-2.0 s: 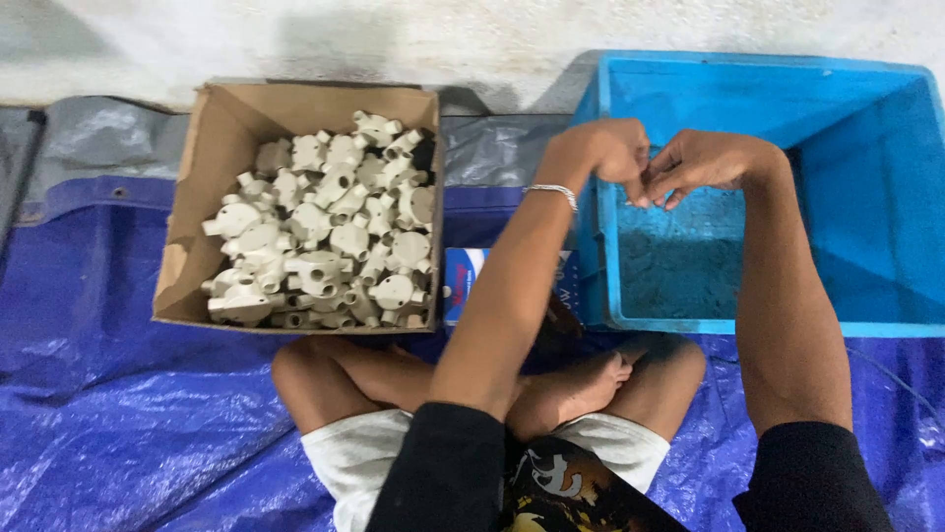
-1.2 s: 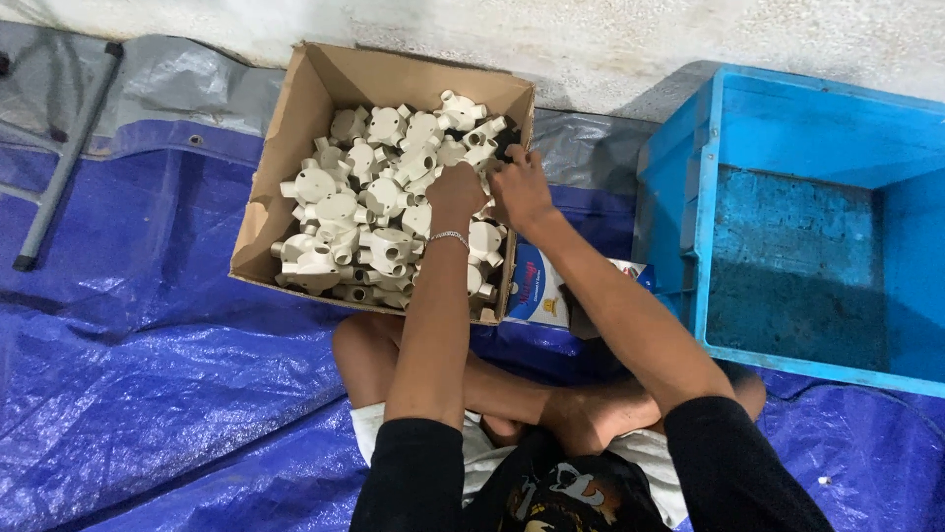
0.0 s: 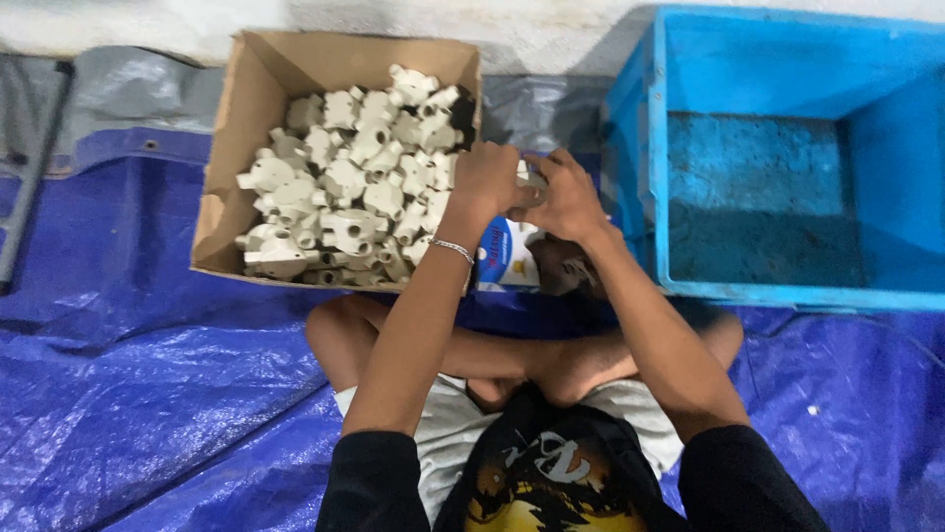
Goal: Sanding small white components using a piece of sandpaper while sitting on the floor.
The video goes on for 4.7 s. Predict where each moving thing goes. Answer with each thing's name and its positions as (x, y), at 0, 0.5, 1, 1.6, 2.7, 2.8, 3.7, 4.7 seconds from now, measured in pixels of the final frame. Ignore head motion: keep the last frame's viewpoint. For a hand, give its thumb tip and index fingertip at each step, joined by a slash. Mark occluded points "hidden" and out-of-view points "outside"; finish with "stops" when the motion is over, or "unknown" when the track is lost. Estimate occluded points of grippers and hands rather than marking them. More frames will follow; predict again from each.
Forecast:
white plastic junction box: (521, 176) (530, 229) (533, 233) (533, 236) (536, 242) stops
dark brown sandpaper: (561, 266) (557, 255) (588, 242) (565, 256) (569, 247) (567, 241) (566, 247) (569, 257)
left hand: (521, 191)/(508, 184) (530, 241)/(515, 216) (525, 252)/(526, 215) (531, 261)/(523, 225) (535, 257)/(528, 219) (536, 259)/(528, 218) (536, 261)/(527, 219) (544, 272)/(535, 231)
right hand: (507, 213)/(525, 159) (532, 274)/(549, 215) (585, 239)/(586, 209) (545, 255)/(552, 235) (549, 246)/(552, 234) (549, 239)/(554, 226) (544, 245)/(550, 230) (545, 261)/(549, 243)

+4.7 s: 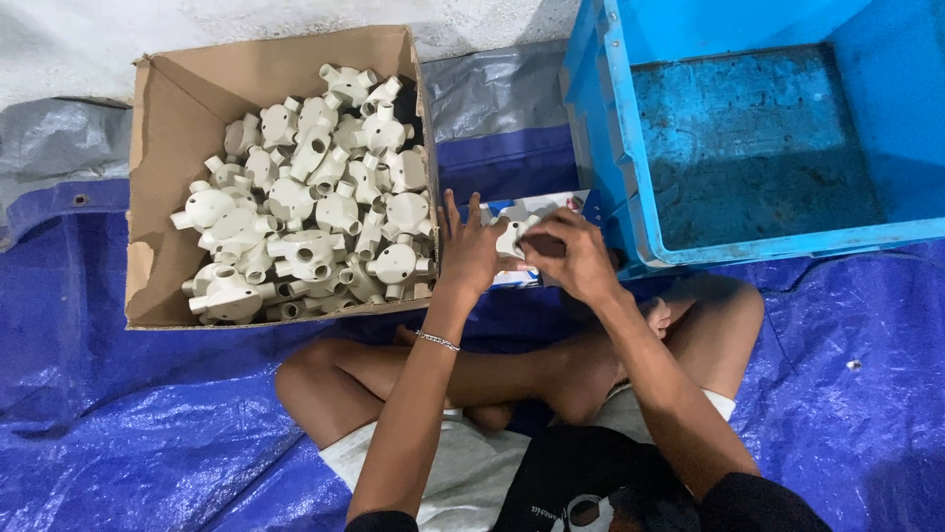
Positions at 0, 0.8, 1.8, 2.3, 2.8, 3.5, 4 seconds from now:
left hand: (524, 265)/(507, 221) (529, 269)/(509, 224) (529, 274)/(507, 212) (541, 263)/(503, 208) (544, 267)/(507, 210) stops
right hand: (521, 253)/(522, 232) (521, 232)/(521, 220) (509, 250)/(504, 237) (515, 224)/(519, 213) (526, 221)/(526, 212) (521, 229)/(520, 218) (529, 230)/(528, 218)

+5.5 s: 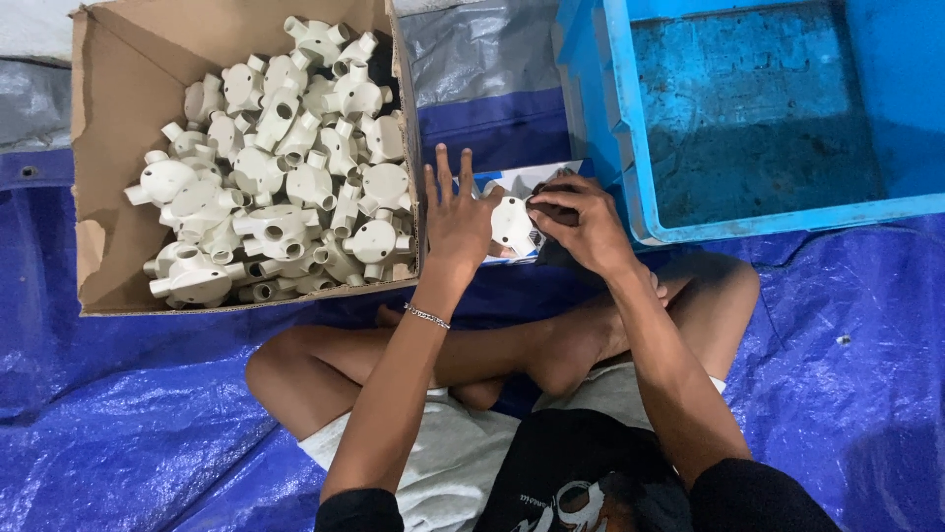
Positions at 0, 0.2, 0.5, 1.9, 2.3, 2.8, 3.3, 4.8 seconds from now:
dark brown sandpaper: (557, 208) (552, 200) (553, 214) (543, 195) (539, 240) (536, 222) (526, 219) (545, 213)
left hand: (503, 255)/(499, 193) (503, 255)/(500, 193) (497, 251)/(497, 194) (498, 251)/(505, 194) (502, 242)/(504, 194) (506, 242)/(504, 198) (523, 257)/(500, 201) (535, 263)/(511, 204)
right hand: (537, 208)/(531, 194) (531, 199)/(528, 184) (535, 217)/(529, 195) (523, 197)/(522, 185) (516, 248)/(508, 234) (524, 227)/(529, 181) (508, 222)/(526, 170) (529, 224)/(533, 199)

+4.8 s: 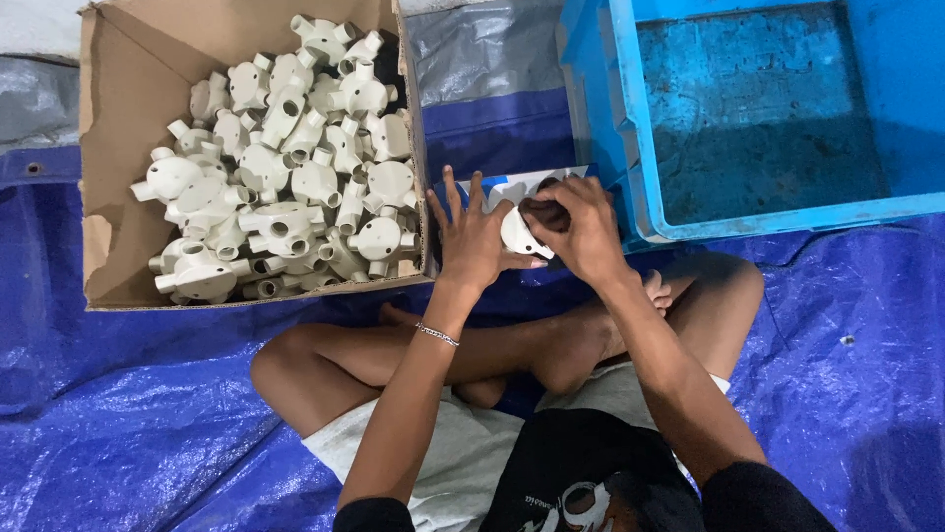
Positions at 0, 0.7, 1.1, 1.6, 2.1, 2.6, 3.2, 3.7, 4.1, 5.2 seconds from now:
dark brown sandpaper: (548, 213) (528, 218) (528, 224) (532, 210) (530, 227) (535, 222) (532, 218) (551, 207) (534, 223) (554, 204)
left hand: (538, 262)/(514, 203) (532, 261)/(501, 190) (533, 253)/(487, 180) (538, 256)/(500, 181) (496, 231)/(499, 185) (494, 225)/(500, 186) (494, 226)/(502, 186) (529, 253)/(502, 185) (511, 240)/(502, 187) (540, 258)/(503, 185)
right hand: (532, 223)/(536, 198) (516, 228)/(509, 206) (513, 236)/(508, 210) (519, 222)/(514, 198) (514, 246)/(505, 222) (513, 238)/(508, 215) (509, 223)/(506, 208) (529, 213)/(527, 199) (515, 235)/(510, 219) (529, 217)/(530, 197)

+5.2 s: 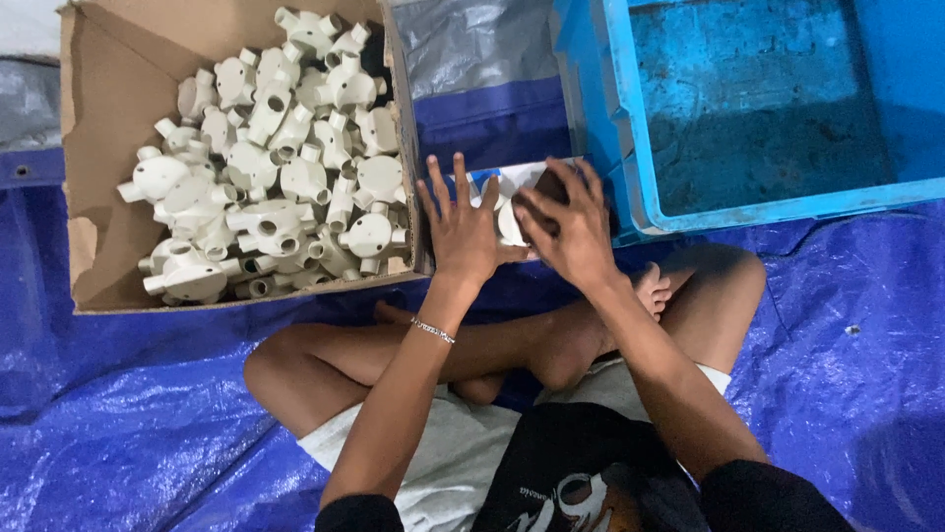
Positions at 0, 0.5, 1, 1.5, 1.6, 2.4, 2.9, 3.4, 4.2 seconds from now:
dark brown sandpaper: (546, 198) (528, 217) (543, 197) (541, 203) (547, 193) (536, 212) (539, 199) (549, 203) (535, 212)
left hand: (534, 253)/(495, 179) (516, 253)/(492, 184) (503, 239)/(494, 179) (519, 245)/(493, 180) (510, 242)/(496, 179) (522, 255)/(491, 184) (533, 249)/(493, 182) (533, 241)/(496, 179) (525, 246)/(496, 183)
right hand: (521, 212)/(522, 191) (506, 241)/(500, 221) (520, 206)/(517, 187) (517, 227)/(514, 207) (523, 209)/(523, 187) (510, 237)/(506, 219) (513, 206)/(513, 191) (525, 217)/(523, 203) (509, 227)/(505, 212)

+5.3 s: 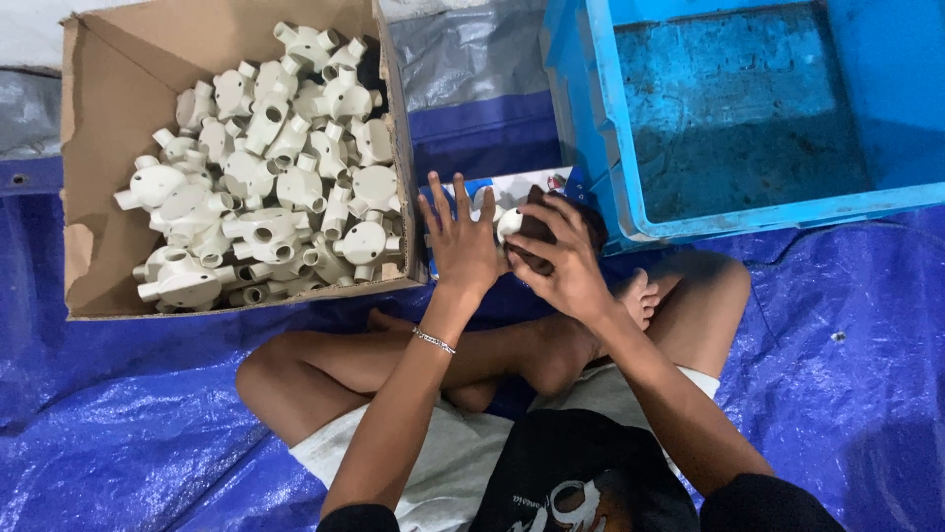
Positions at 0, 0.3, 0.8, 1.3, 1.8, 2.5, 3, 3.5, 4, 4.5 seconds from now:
dark brown sandpaper: (536, 229) (538, 223) (547, 209) (533, 218) (551, 215) (544, 216) (553, 206) (528, 218) (524, 208) (525, 226)
left hand: (508, 262)/(487, 193) (519, 253)/(487, 191) (515, 253)/(485, 188) (511, 249)/(487, 187) (532, 263)/(508, 210) (513, 212)/(494, 234) (517, 253)/(488, 198) (516, 255)/(499, 200) stops
right hand: (508, 253)/(504, 237) (512, 247)/(509, 231) (521, 229)/(518, 210) (504, 246)/(505, 224) (527, 218)/(556, 179) (521, 215)/(535, 192) (533, 209)/(560, 175) (501, 222)/(506, 203) (507, 210)/(508, 195) (506, 248)/(503, 232)

